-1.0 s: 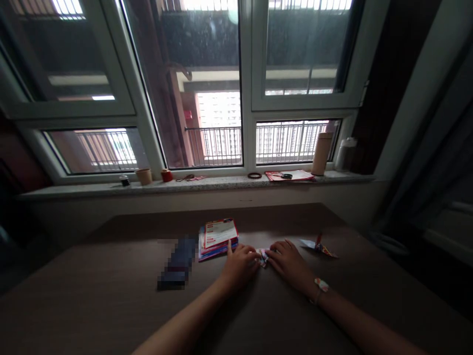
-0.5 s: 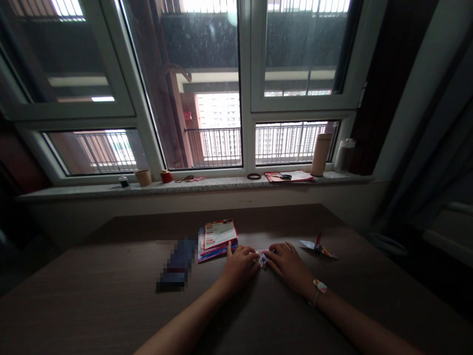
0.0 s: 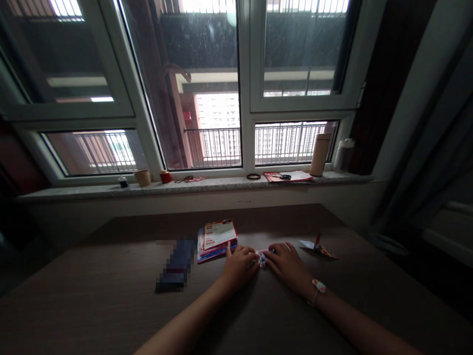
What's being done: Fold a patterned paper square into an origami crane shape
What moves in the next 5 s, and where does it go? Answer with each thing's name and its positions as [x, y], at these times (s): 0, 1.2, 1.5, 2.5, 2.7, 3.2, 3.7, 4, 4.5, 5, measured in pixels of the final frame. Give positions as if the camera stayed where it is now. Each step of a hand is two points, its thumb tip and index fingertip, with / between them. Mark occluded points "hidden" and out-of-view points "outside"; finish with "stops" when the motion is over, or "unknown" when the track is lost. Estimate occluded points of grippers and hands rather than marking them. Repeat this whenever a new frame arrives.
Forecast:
right hand: [268, 260]/[261, 252] [268, 261]/[265, 258] [270, 263]/[264, 261] [269, 263]/[264, 263] [269, 263]/[265, 263] [269, 268]/[265, 267] [269, 268]/[263, 267] [270, 269]/[261, 268] [270, 272]/[260, 270] [269, 275]/[260, 272]

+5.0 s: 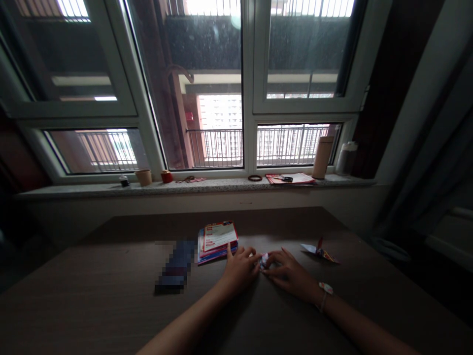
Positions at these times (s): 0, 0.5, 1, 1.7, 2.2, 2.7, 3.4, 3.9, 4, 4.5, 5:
right hand: [270, 278]/[261, 275] [271, 279]/[261, 277] [270, 281]/[262, 281] [273, 266]/[267, 263] [271, 271]/[266, 272] [272, 273]/[265, 272] [272, 272]/[264, 271] [272, 275]/[261, 274] [272, 276]/[262, 275] [270, 274]/[265, 274] [270, 271]/[265, 271]

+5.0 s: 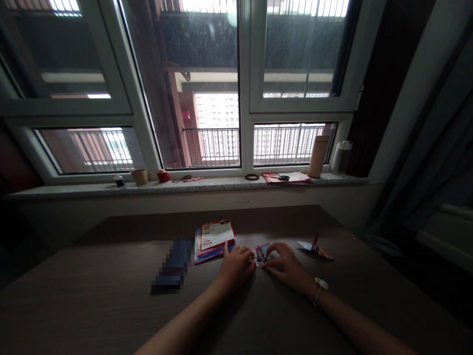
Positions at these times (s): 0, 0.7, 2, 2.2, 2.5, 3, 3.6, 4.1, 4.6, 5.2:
right hand: [266, 268]/[262, 268] [265, 267]/[261, 267] [265, 265]/[262, 266] [265, 265]/[262, 266] [267, 264]/[264, 264] [271, 255]/[268, 254] [274, 248]/[272, 248] [276, 249]/[273, 246] [276, 248]/[275, 250] [274, 252]/[277, 251]

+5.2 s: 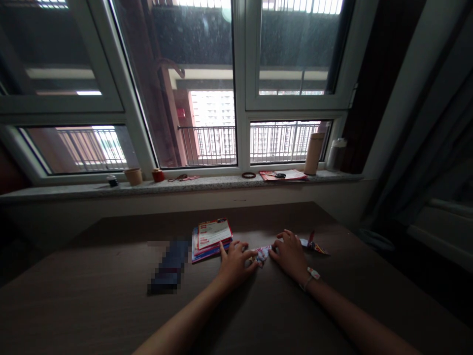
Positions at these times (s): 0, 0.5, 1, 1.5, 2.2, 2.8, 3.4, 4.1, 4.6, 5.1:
left hand: [257, 265]/[258, 255] [256, 264]/[258, 254] [256, 264]/[258, 254] [256, 265]/[258, 255] [256, 264]/[257, 256] [257, 265]/[257, 256] [257, 262]/[255, 258] [257, 263]/[257, 256] [254, 265]/[253, 252] [253, 263]/[255, 241]
right hand: [271, 249]/[274, 248] [265, 259]/[271, 249] [262, 264]/[271, 248] [262, 265]/[270, 249] [267, 256]/[272, 249] [275, 247]/[270, 247] [270, 253]/[267, 254] [273, 246]/[270, 243] [267, 256]/[262, 248] [268, 253]/[268, 254]

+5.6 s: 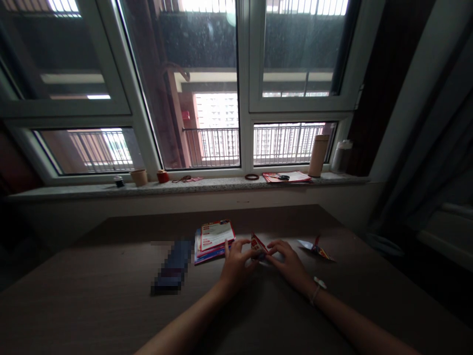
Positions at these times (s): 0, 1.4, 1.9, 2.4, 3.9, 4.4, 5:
patterned origami paper: [259, 249] [261, 252] [261, 251] [259, 251] [258, 260] stops
right hand: [267, 255]/[268, 257] [271, 253]/[263, 248] [265, 259]/[262, 254] [266, 259]/[257, 254] [273, 262]/[257, 258] [272, 260]/[260, 253] [273, 263]/[261, 256]

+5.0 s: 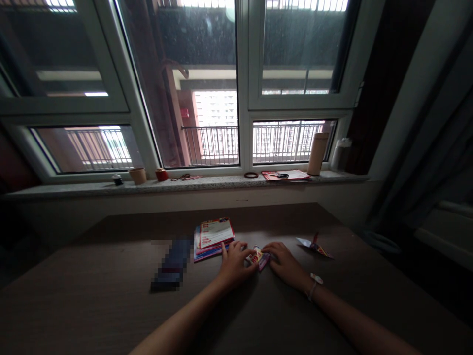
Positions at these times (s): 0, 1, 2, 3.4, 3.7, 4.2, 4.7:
right hand: [272, 260]/[260, 254] [264, 266]/[259, 256] [262, 263]/[260, 260] [267, 259]/[257, 250] [266, 259]/[258, 250] stops

